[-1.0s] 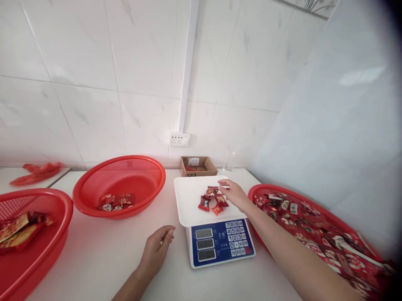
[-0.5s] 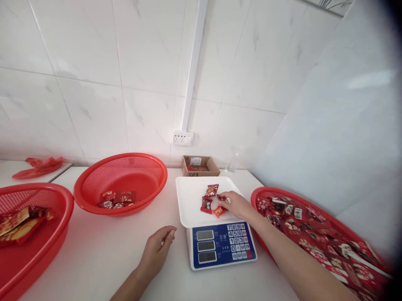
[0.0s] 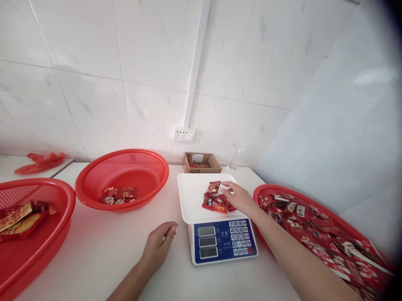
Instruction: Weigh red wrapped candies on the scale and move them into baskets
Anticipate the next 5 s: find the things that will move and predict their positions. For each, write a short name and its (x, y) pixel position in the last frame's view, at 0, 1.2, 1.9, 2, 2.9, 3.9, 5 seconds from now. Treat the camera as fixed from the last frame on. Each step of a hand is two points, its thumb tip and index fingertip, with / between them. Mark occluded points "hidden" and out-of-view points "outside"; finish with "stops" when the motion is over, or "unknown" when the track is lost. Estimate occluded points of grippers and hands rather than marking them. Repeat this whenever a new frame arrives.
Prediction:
left hand: (174, 228)/(178, 229) (176, 229)/(177, 227) (176, 228)/(178, 228) (176, 229)/(178, 229) (172, 226)/(175, 225) (237, 220)/(230, 203) (208, 196)/(214, 189)
right hand: (222, 189)/(219, 183) (283, 216)/(278, 215) (272, 188)/(270, 192) (248, 189)/(250, 196) (277, 234)/(274, 227) (278, 239)/(270, 227) (273, 242)/(266, 224)

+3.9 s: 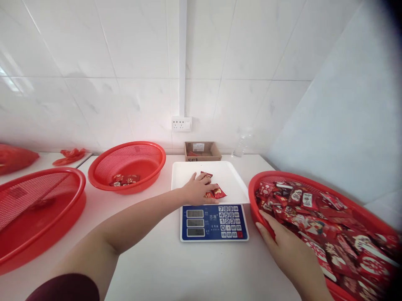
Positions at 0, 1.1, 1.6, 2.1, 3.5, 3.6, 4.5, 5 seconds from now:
red candy packet with gold lettering: (205, 176) (199, 178) (198, 181) (195, 179) stops
red patterned candy packet: hidden hidden hidden hidden hidden hidden (256, 189) (194, 185)
left hand: (220, 204)/(220, 188) (195, 181)/(204, 175) (187, 181)/(196, 179) (162, 202)/(169, 201) (165, 233)/(170, 228) (165, 233)/(170, 229) (165, 234)/(173, 230) (155, 237)/(165, 233)

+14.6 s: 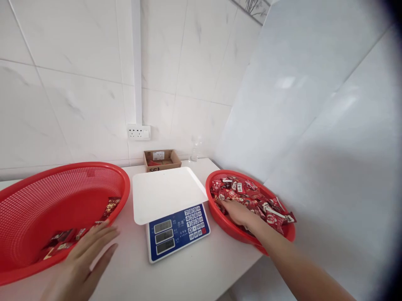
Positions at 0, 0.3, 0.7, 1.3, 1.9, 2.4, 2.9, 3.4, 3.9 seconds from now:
red candy with white oval logo: hidden hidden (186, 179) (142, 205) (142, 206) (140, 201) (143, 202) (147, 205) (146, 206)
bright red square candy packet: hidden hidden hidden hidden hidden hidden (189, 184) (156, 205) (156, 205)
red and white wrapped candy: hidden hidden hidden hidden hidden hidden (202, 173) (179, 179) (167, 183)
left hand: (117, 248)/(123, 234) (138, 240)/(145, 228) (154, 220)/(160, 212) (140, 208)/(143, 201) (141, 210)/(145, 203) (143, 213)/(148, 206) (145, 221)/(149, 203) (149, 228)/(153, 207) (155, 234)/(159, 211)
right hand: (226, 210)/(215, 202) (225, 198)/(220, 197) (187, 186)/(184, 180) (207, 181)/(207, 172) (220, 193)/(218, 190) unknown

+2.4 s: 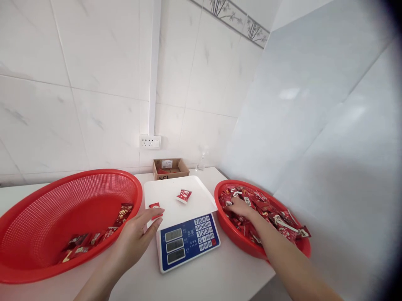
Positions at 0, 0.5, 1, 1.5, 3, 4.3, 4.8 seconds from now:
red candy with white oval logo: (155, 207) (156, 208) (161, 211) stops
bright red square candy packet: hidden (202, 192) (173, 213) stops
red and white wrapped candy: hidden (213, 182) (191, 187) (181, 190) (162, 198) stops
left hand: (159, 219)/(163, 212) (160, 227)/(162, 210) (163, 235)/(166, 213) (169, 241)/(172, 218) (137, 210)/(142, 203) (145, 208)/(146, 204) (146, 210)/(148, 205)

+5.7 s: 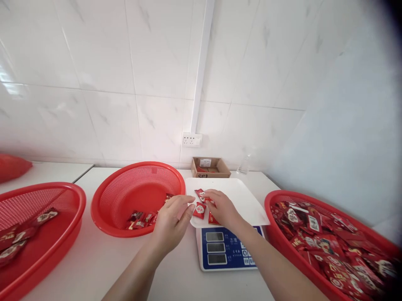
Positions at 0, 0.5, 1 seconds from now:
left hand: (191, 206)/(195, 202) (195, 204)/(198, 200) (182, 216)/(178, 197)
right hand: (208, 199)/(202, 197) (304, 254)/(301, 245) (302, 264)/(297, 248)

